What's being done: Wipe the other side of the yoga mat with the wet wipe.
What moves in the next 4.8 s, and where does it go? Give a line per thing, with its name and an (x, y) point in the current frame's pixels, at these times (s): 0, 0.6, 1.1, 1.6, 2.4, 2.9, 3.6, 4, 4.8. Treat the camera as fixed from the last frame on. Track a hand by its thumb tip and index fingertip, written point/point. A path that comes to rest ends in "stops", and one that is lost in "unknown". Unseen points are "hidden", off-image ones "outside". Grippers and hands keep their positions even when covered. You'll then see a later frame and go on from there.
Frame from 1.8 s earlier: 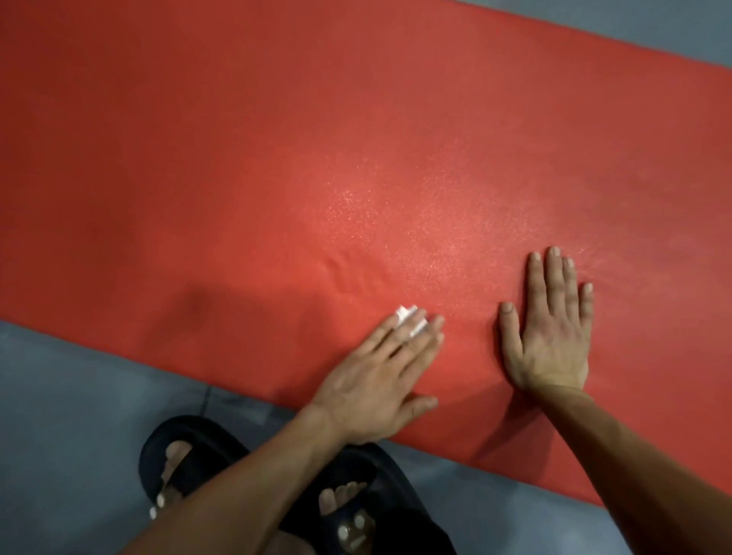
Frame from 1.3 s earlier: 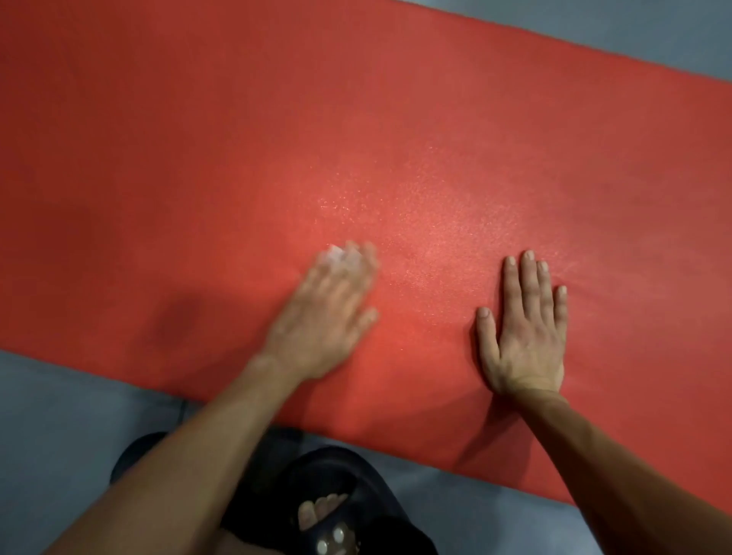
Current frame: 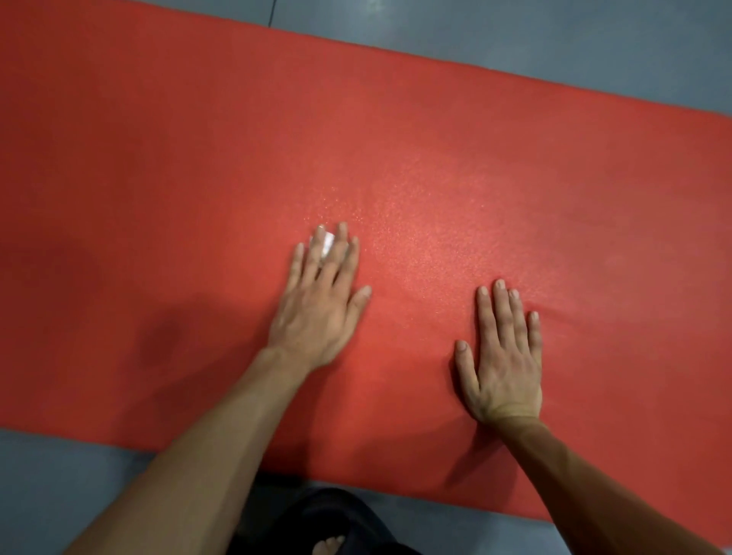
white folded wet wipe: (326, 245) (376, 252) (414, 242) (394, 206) (298, 159) (350, 142) (455, 180) (475, 179) (508, 133)
left hand: (367, 287)/(350, 240) (416, 301)/(402, 249) (445, 293)/(441, 237) (426, 246)/(418, 194) (335, 184)/(319, 140) (389, 176)/(374, 130) (481, 226)/(487, 175) (489, 222)/(505, 179) (504, 160)/(536, 130)
right hand: (466, 340)/(491, 290) (465, 340)/(490, 291) (464, 339)/(490, 291) (464, 339)/(490, 290) (508, 206)/(552, 174) stops

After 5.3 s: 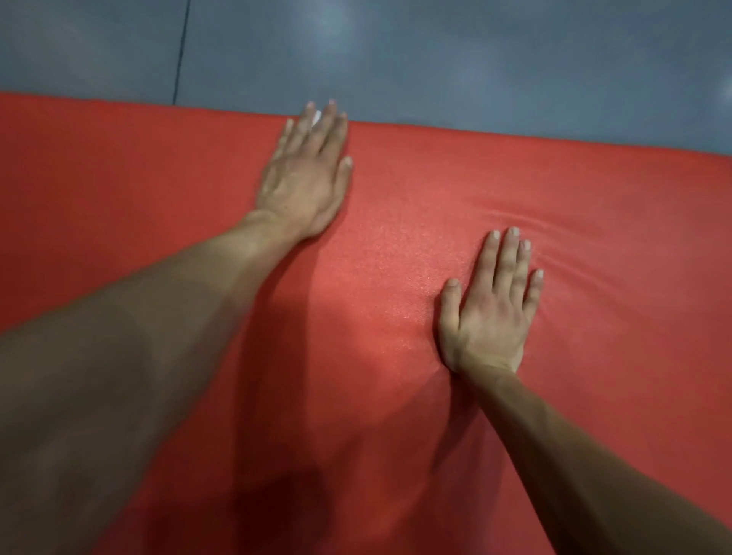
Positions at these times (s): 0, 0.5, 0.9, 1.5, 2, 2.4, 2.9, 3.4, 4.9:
white folded wet wipe: (317, 118) (208, 109) (114, 95) (193, 157) (196, 242) (208, 258) (208, 258) (195, 247) (124, 107)
left hand: (347, 162)/(341, 116) (254, 149)/(239, 113) (163, 122)/(144, 91) (230, 197)/(212, 146) (208, 293)/(214, 238) (35, 313)/(52, 260) outside outside outside
right hand: (458, 281)/(505, 236) (458, 283)/(504, 237) (458, 282)/(502, 236) (456, 281)/(502, 235) (456, 282)/(503, 236) (455, 281)/(501, 239) (452, 275)/(502, 246) (154, 311)/(181, 246) (80, 125)/(116, 87)

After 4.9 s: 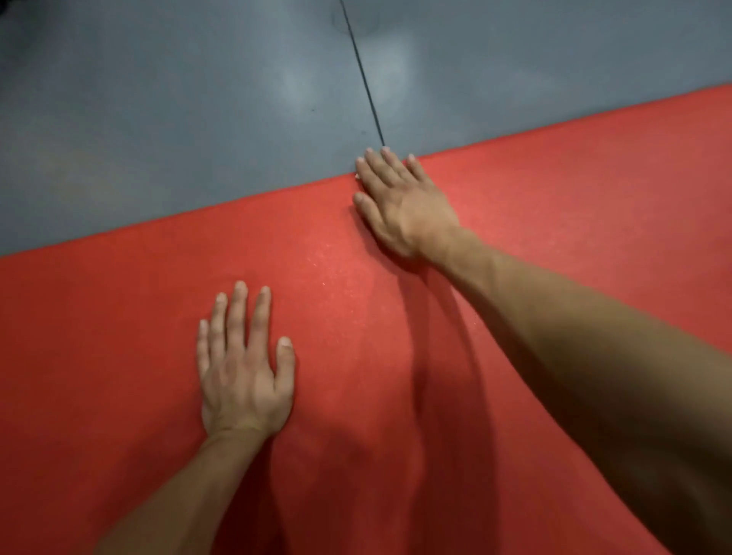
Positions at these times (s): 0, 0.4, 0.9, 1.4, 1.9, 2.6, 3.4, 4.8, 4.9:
white folded wet wipe: (361, 174) (378, 194) (400, 220) (374, 254) (472, 241) (405, 322) (422, 381) (555, 376) (555, 375)
right hand: (359, 195)/(365, 157) (378, 214)/(393, 172) (396, 256)/(405, 207) (381, 287)/(380, 236) (468, 275)/(481, 228) (408, 371)/(414, 310) (436, 434)/(433, 370) (542, 431)/(550, 364) (539, 431)/(549, 364)

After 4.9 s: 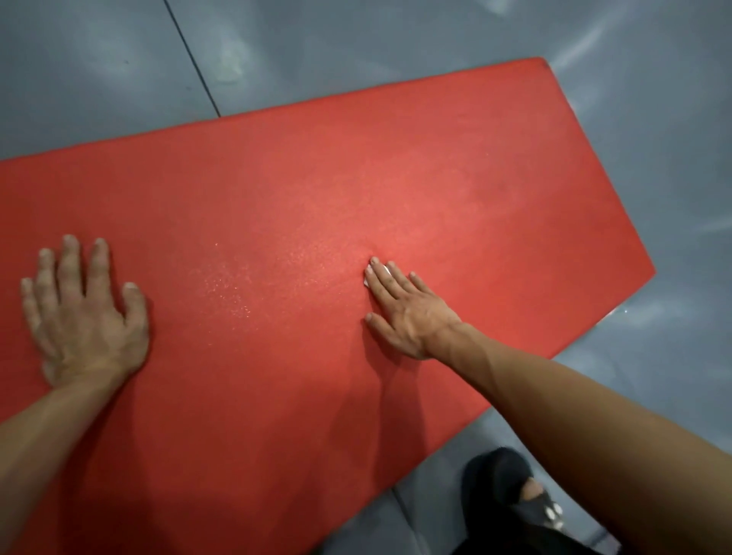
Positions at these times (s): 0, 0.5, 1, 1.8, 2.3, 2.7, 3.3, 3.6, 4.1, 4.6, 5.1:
white folded wet wipe: (376, 276) (376, 274) (386, 290) (430, 279) (417, 338) (473, 362) (417, 435) (483, 390) (503, 394) (454, 399) (383, 406)
left hand: (125, 282)/(91, 241) (125, 284)/(92, 242) (125, 281)/(90, 242) (185, 322)/(156, 284) (186, 322)/(155, 287) (180, 322)/(154, 287) (275, 381)/(264, 341) (267, 390)/(256, 349) stops
right hand: (366, 312)/(370, 266) (364, 311)/(367, 264) (399, 331)/(382, 284) (424, 305)/(435, 270) (410, 375)/(419, 329) (465, 398)/(476, 357) (429, 473)/(421, 426) (470, 426)/(486, 385) (497, 425)/(506, 388) (456, 434)/(456, 391) (391, 458)/(385, 406)

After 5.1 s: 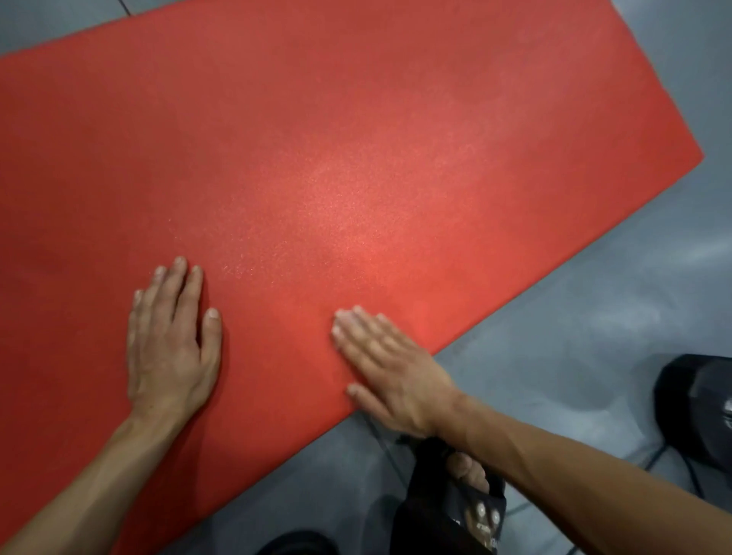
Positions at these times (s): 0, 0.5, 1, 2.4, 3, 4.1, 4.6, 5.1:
white folded wet wipe: (341, 324) (380, 277) (356, 299) (312, 351) (385, 275) (197, 291) (200, 220) (290, 240)
left hand: (206, 311)/(187, 271) (208, 308)/(189, 265) (163, 299)/(146, 249) (270, 337)/(261, 293) (262, 352)/(257, 307) (140, 352)/(115, 307) (108, 379)/(79, 330) (136, 389)/(126, 339)
right hand: (352, 378)/(342, 323) (369, 323)/(384, 271) (356, 346)/(363, 295) (334, 388)/(319, 339) (380, 311)/(393, 261) (217, 331)/(198, 280) (208, 250)/(206, 203) (295, 278)/(296, 227)

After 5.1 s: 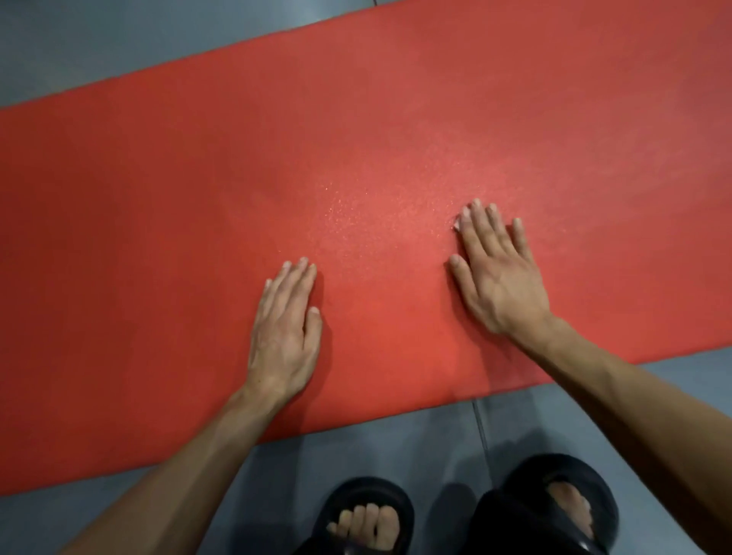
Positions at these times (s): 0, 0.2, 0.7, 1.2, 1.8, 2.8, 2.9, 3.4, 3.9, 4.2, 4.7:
white folded wet wipe: (462, 221) (361, 314) (434, 371) (366, 388) (303, 245) (413, 209) (367, 186) (288, 173) (294, 126) (337, 125) (275, 96)
left hand: (309, 306)/(310, 265) (320, 305)/(322, 264) (377, 383)/(397, 341) (367, 439)/(386, 391) (337, 283)/(326, 239) (436, 256)/(440, 207) (399, 225)/(395, 179) (334, 187)/(297, 161) (344, 137)/(306, 115) (377, 146)/(355, 109) (315, 107)/(288, 80)
right hand: (456, 257)/(469, 212) (366, 366)/(364, 312) (458, 377)/(440, 328) (456, 358)/(446, 313) (443, 339)/(435, 293) (435, 339)/(434, 291) (436, 340)/(435, 291) (446, 335)/(434, 288) (461, 211)/(471, 164) (461, 210)/(470, 162) (438, 163)/(434, 117)

